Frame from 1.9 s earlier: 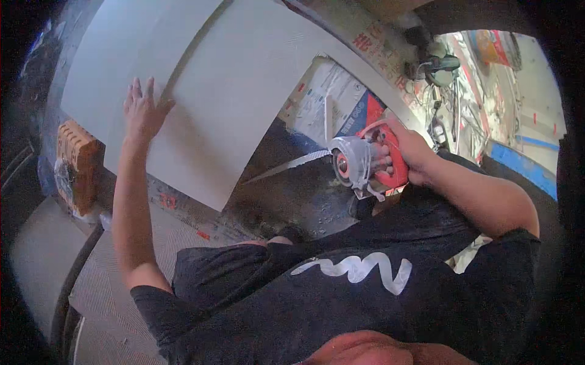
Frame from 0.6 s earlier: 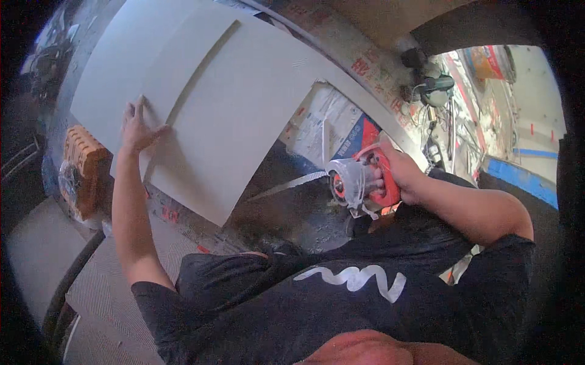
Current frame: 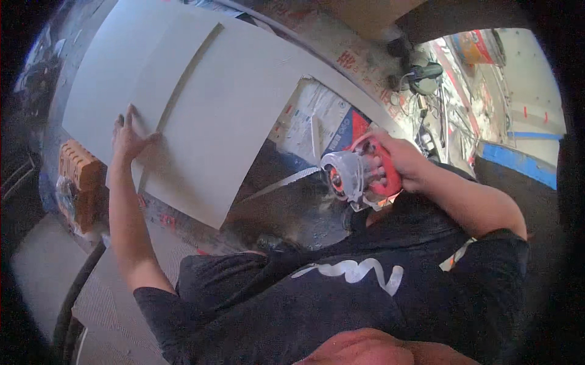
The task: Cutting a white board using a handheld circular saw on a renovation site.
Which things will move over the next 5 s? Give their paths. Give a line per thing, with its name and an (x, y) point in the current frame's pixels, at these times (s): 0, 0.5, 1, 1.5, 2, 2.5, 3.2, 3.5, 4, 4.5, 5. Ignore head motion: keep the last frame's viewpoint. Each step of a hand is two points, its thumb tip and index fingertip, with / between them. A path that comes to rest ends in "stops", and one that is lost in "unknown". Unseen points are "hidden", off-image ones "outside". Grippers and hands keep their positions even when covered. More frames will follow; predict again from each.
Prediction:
red and grey circular saw: (360, 173) (454, 56) (381, 158) (321, 214) (301, 212) (306, 211) stops
narrow rectangular white board: (165, 84) (167, 72) (151, 82) (146, 99) (152, 87) (155, 74) (174, 82) (325, 50) (327, 89) (333, 142) (329, 146)
left hand: (155, 135)/(129, 104) (152, 132)/(128, 100) (151, 131)/(130, 98) (167, 107)/(141, 75) (163, 104)/(143, 77) (167, 100)/(144, 74) (96, 6)/outside (154, 13)/outside (241, 70)/(264, 61) (265, 125)/(283, 116) (275, 119)/(292, 110)
right hand: (380, 131)/(368, 151) (469, 40)/(464, 41) (395, 126)/(387, 130) (334, 193)/(328, 197) (318, 192)/(320, 201) (313, 145)/(326, 140) (376, 151)/(362, 103) (391, 153)/(404, 120) (431, 109)/(416, 109) (423, 166)/(410, 166) (425, 185)/(415, 183)

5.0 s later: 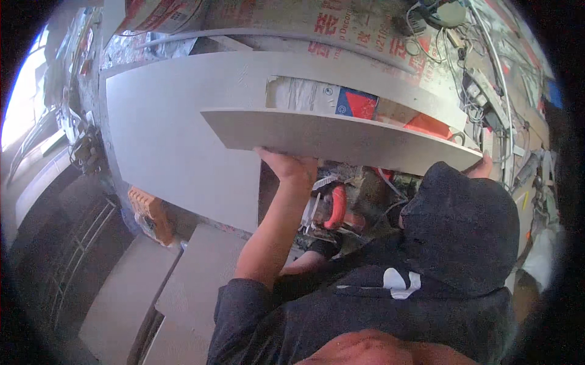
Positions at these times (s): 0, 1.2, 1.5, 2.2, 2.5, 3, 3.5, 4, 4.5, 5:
narrow rectangular white board: (338, 137) (363, 130) (366, 126) (365, 129) (369, 135) stops
left hand: (256, 140)/(279, 116) (296, 140)/(309, 132) (297, 142)/(311, 139) (300, 142)/(313, 144) (297, 143)/(311, 146) (297, 144)/(310, 151) (297, 145)/(311, 152) (299, 144)/(312, 150) (300, 144)/(313, 152) (295, 146)/(307, 153)

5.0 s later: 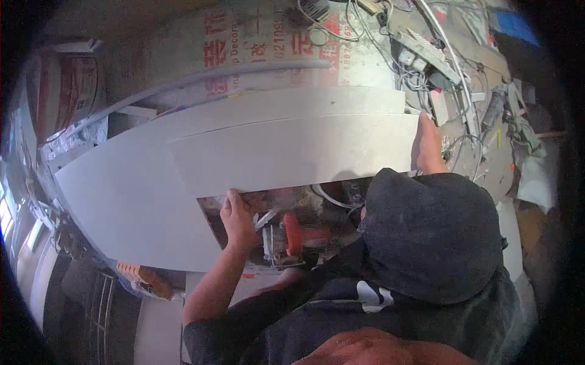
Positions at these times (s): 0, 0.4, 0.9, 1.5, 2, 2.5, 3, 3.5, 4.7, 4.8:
narrow rectangular white board: (300, 151) (289, 153) (282, 151) (283, 151) (269, 172) (259, 177) (251, 173) (258, 162) (83, 178) (116, 121)
left hand: (231, 190)/(246, 190) (234, 189)/(250, 187) (234, 189)/(251, 187) (235, 188)/(252, 189) (233, 197)/(254, 194) (236, 193)/(255, 193) (247, 185)/(264, 192) (240, 185)/(260, 187) (159, 73)/(160, 66) (156, 65)/(164, 59)

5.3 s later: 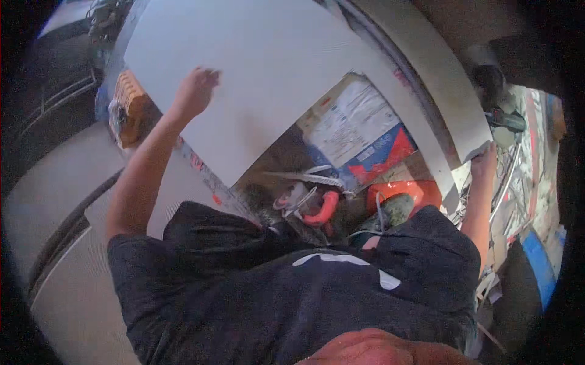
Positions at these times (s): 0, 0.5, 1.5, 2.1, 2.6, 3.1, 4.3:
narrow rectangular white board: (437, 73) (431, 67) (398, 6) stops
large L-shaped white board: (251, 68) (241, 81) (240, 77) (240, 73) (227, 71) (223, 76) (196, 61)
left hand: (215, 77)/(214, 75) (219, 162)/(215, 160) (215, 153)/(226, 157) (214, 150)/(219, 153) (212, 153)/(226, 158) (206, 152)/(219, 156) (185, 173)/(199, 181)
right hand: (492, 142)/(484, 135) (492, 147)/(484, 145) (411, 87)/(417, 92) (412, 93)/(416, 93) (374, 45)/(384, 53) (381, 38)/(390, 48) outside/(423, 11)

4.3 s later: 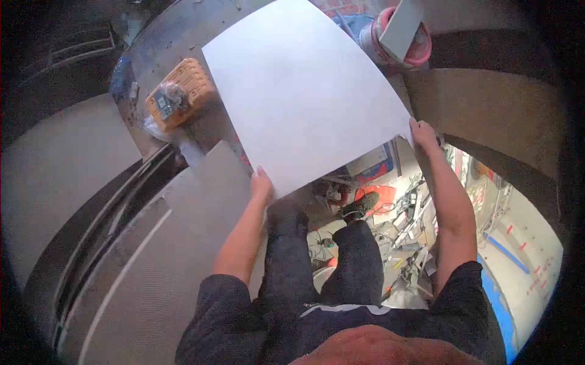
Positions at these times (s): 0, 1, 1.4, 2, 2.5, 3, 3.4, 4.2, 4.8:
large L-shaped white board: (302, 100) (275, 26) outside (264, 14) outside outside outside outside outside
left hand: (257, 167)/(259, 174) (195, 113)/(189, 123) (169, 86)/(173, 107) (157, 78)/(157, 103) (149, 67)/(149, 93) outside outside outside outside
right hand: (411, 118)/(416, 125) outside/(436, 8) outside (193, 33)/(211, 63) outside/(209, 28) outside (301, 188)/(309, 191) unknown

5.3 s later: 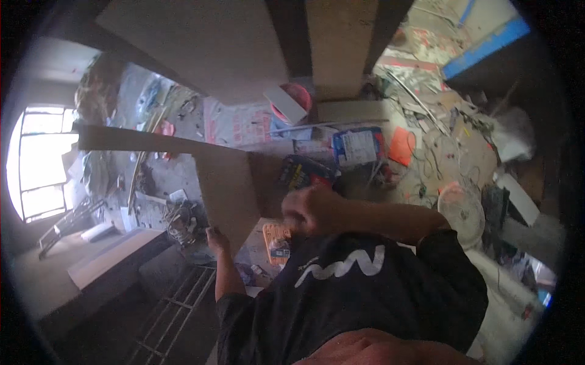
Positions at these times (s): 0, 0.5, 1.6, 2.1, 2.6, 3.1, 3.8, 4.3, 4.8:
red and grey circular saw: (388, 173) (388, 173) (388, 173) (388, 173) (370, 191) (347, 193) (320, 213) (316, 213) (324, 218)
large L-shaped white board: (227, 190) (224, 191) (221, 195) (224, 195) (212, 200) (222, 197) (209, 188) (207, 193) (224, 193)
left hand: (217, 230)/(217, 232) (218, 226)/(216, 230) (202, 224)/(198, 220) (214, 207)/(210, 203) (191, 230)/(184, 225) (206, 224)/(206, 221) (212, 217)/(209, 216) (206, 218)/(202, 216) (220, 246)/(238, 243)
right hand: (297, 228)/(301, 221) (330, 197)/(335, 197) (321, 250)/(321, 262) (390, 177)/(395, 174) (369, 190)/(364, 191) (371, 193)/(363, 185) (350, 198)/(339, 202) (342, 192)/(331, 198) (349, 199)/(338, 203)

